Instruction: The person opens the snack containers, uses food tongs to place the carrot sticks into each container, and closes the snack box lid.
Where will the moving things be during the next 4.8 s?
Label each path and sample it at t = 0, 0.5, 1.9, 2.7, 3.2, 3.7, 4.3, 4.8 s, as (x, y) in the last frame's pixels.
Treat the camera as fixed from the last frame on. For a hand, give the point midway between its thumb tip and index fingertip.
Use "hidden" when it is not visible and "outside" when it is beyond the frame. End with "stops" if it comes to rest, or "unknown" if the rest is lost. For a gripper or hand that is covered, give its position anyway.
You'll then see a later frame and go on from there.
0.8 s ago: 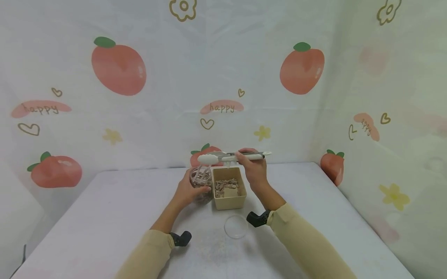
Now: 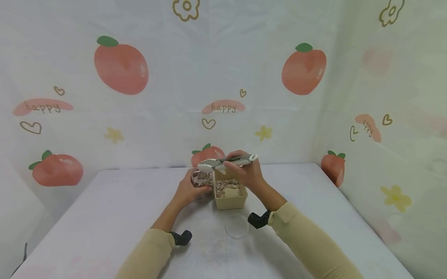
white-tipped food tongs: (228, 163) (226, 164) (226, 163) (248, 164) (248, 173) (246, 175) stops
right hand: (224, 161) (223, 162) (221, 159) (247, 162) (247, 171) (244, 173) stops

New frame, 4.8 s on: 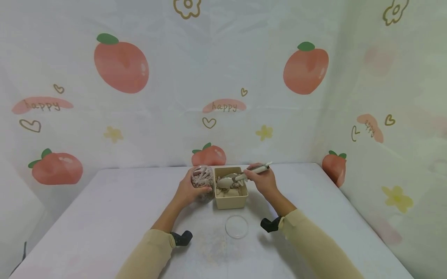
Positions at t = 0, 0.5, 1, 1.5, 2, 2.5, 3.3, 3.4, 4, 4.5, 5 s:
white-tipped food tongs: (244, 175) (247, 173) (252, 163) (240, 155) (236, 157) (249, 158) (250, 174) (247, 175) stops
bunch of pale snack sticks: (226, 184) (228, 182) (229, 172) (213, 163) hidden hidden hidden hidden hidden hidden hidden
right hand: (244, 171) (248, 169) (251, 159) (240, 151) (237, 153) (250, 155) (249, 171) (247, 173) (239, 172) stops

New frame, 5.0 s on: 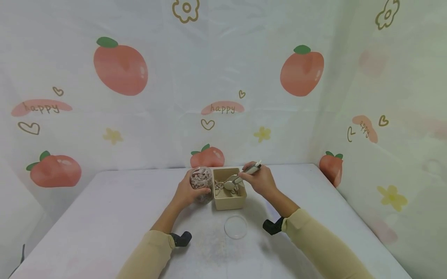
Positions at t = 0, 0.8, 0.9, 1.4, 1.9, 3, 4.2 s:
white-tipped food tongs: (242, 176) (246, 168) (246, 166) (241, 157) (231, 157) (243, 159) (244, 176)
bunch of pale snack sticks: (230, 187) (228, 177) (227, 175) (216, 163) (205, 167) hidden hidden
right hand: (239, 174) (244, 165) (244, 163) (239, 154) (228, 153) (243, 156) (242, 173)

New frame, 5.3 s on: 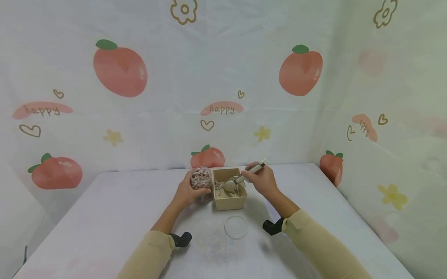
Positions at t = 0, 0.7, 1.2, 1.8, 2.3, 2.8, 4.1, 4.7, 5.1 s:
white-tipped food tongs: (244, 176) (244, 167) (242, 156) (226, 158) (224, 161) (234, 157) (243, 178) (239, 179) (239, 179)
bunch of pale snack sticks: (229, 188) (226, 178) (221, 165) (203, 170) hidden hidden hidden hidden hidden
right hand: (242, 172) (242, 163) (239, 152) (222, 154) (224, 156) (234, 153) (241, 176) stops

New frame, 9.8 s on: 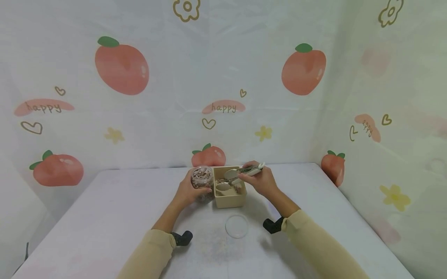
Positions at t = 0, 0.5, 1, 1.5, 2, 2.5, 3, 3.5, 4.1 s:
white-tipped food tongs: (242, 175) (241, 175) (238, 176) (243, 174) (246, 161) (231, 159) (232, 161) (243, 161) (253, 170)
bunch of pale snack sticks: hidden hidden hidden (226, 181) (222, 165) (205, 166) hidden hidden hidden
right hand: (239, 173) (239, 173) (235, 176) (240, 172) (243, 158) (228, 157) (231, 158) (242, 159) (255, 168)

